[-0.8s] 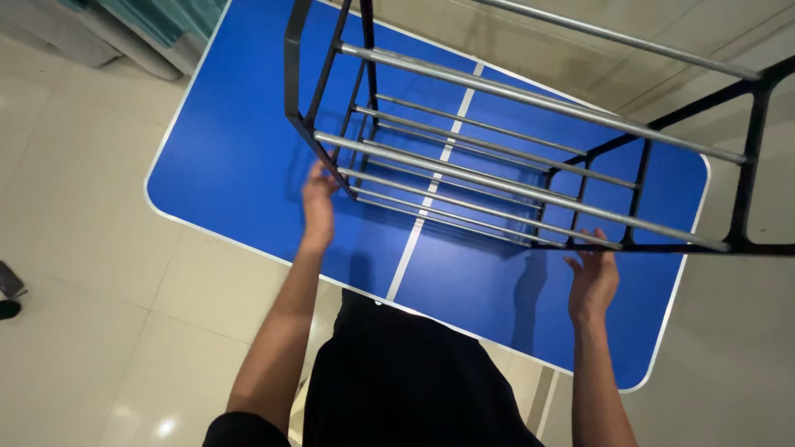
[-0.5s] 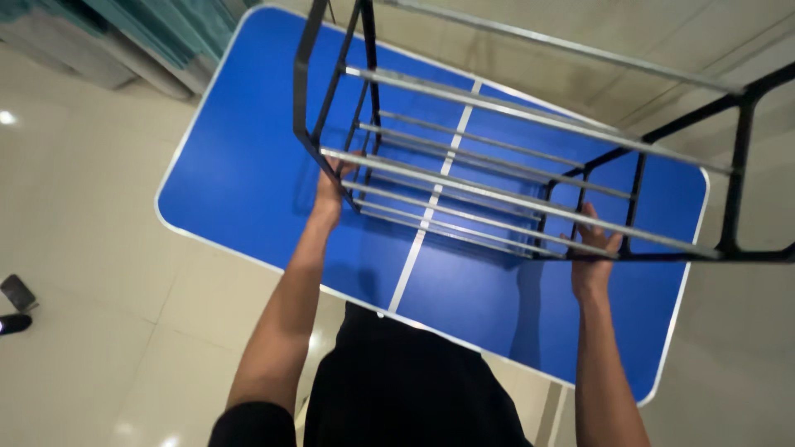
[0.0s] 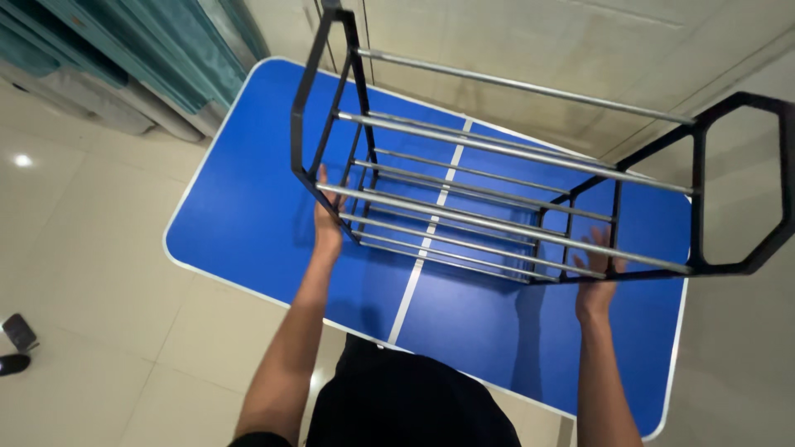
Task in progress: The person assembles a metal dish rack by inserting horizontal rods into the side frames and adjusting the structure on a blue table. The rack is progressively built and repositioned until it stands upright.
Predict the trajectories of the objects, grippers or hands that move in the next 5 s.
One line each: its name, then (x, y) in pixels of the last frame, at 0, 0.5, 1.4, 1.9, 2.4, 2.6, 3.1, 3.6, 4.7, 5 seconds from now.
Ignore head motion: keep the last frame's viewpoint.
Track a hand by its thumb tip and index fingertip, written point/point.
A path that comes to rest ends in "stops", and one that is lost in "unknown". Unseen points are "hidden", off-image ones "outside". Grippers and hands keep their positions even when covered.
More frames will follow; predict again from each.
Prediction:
black-framed metal rack: (478, 192) (492, 200) (477, 223) (485, 212) (478, 218) (478, 218) (491, 233) (485, 216) (466, 194) (472, 200)
silver metal rod: (441, 263) (441, 263) (459, 341) (460, 316) (465, 323) (465, 320) (464, 332) (463, 323) (462, 298) (474, 299)
left hand: (322, 188)/(321, 171) (341, 204)/(338, 183) (388, 123)/(378, 89) (348, 240)/(345, 223) (352, 290)/(346, 280) (345, 281)/(342, 274) (342, 271)/(341, 264) (340, 286)/(330, 267) (562, 324)/(581, 317) (577, 326)/(591, 323)
right hand: (619, 253)/(608, 228) (649, 303)/(651, 268) (616, 177)/(635, 149) (600, 159)/(624, 142) (386, 310)/(388, 296) (386, 304)/(388, 295) (385, 310)/(384, 299) (427, 321)/(426, 297) (587, 329)/(594, 314) (596, 327)/(601, 313)

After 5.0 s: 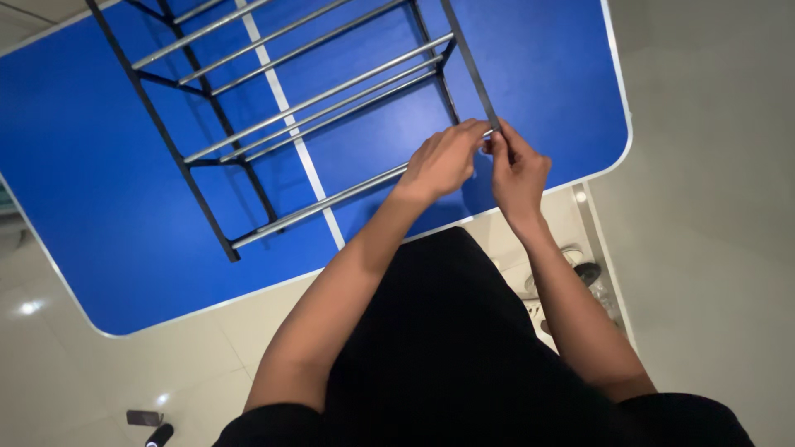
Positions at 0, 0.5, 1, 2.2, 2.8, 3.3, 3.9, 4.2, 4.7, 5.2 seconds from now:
black-framed metal rack: (296, 84) (301, 75) (317, 76) (327, 81) (316, 85) (315, 81) (305, 100) (305, 100) (310, 102) (311, 104)
silver metal rod: (363, 187) (361, 181) (365, 206) (384, 215) (369, 226) (359, 198) (339, 203) (338, 202) (349, 207) (350, 207)
left hand: (477, 146)/(490, 133) (479, 136)/(485, 116) (473, 134)/(481, 145) (236, 254)/(215, 238) (241, 248)/(226, 234) (228, 243)/(217, 226) (238, 237)/(201, 218) (401, 201)/(396, 173) (412, 189)/(406, 187) (416, 188)/(409, 186)
right hand: (497, 133)/(496, 115) (498, 123)/(500, 106) (516, 125)/(515, 108) (410, 222)/(399, 211) (396, 229)/(383, 220) (394, 195)/(366, 190) (390, 210)/(379, 181) (485, 166)/(493, 137) (492, 167)/(486, 151) (491, 166)/(486, 151)

